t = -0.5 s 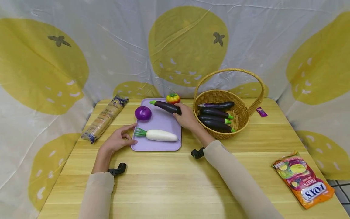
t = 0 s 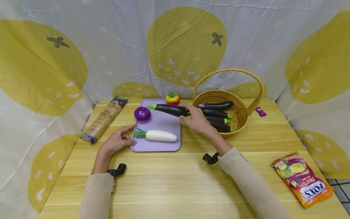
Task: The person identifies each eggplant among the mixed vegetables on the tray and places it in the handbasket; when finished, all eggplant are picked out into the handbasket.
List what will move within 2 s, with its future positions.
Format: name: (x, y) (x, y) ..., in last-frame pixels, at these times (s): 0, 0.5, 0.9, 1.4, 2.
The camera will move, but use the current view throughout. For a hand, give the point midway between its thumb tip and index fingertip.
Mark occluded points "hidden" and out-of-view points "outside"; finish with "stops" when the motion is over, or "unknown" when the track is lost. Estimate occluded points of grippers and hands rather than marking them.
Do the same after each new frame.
dark purple eggplant with green stem: (169, 110) (186, 109) (202, 108) (216, 110) (219, 116)
right hand: (175, 111) (194, 112) (210, 111) (223, 113) (226, 118)

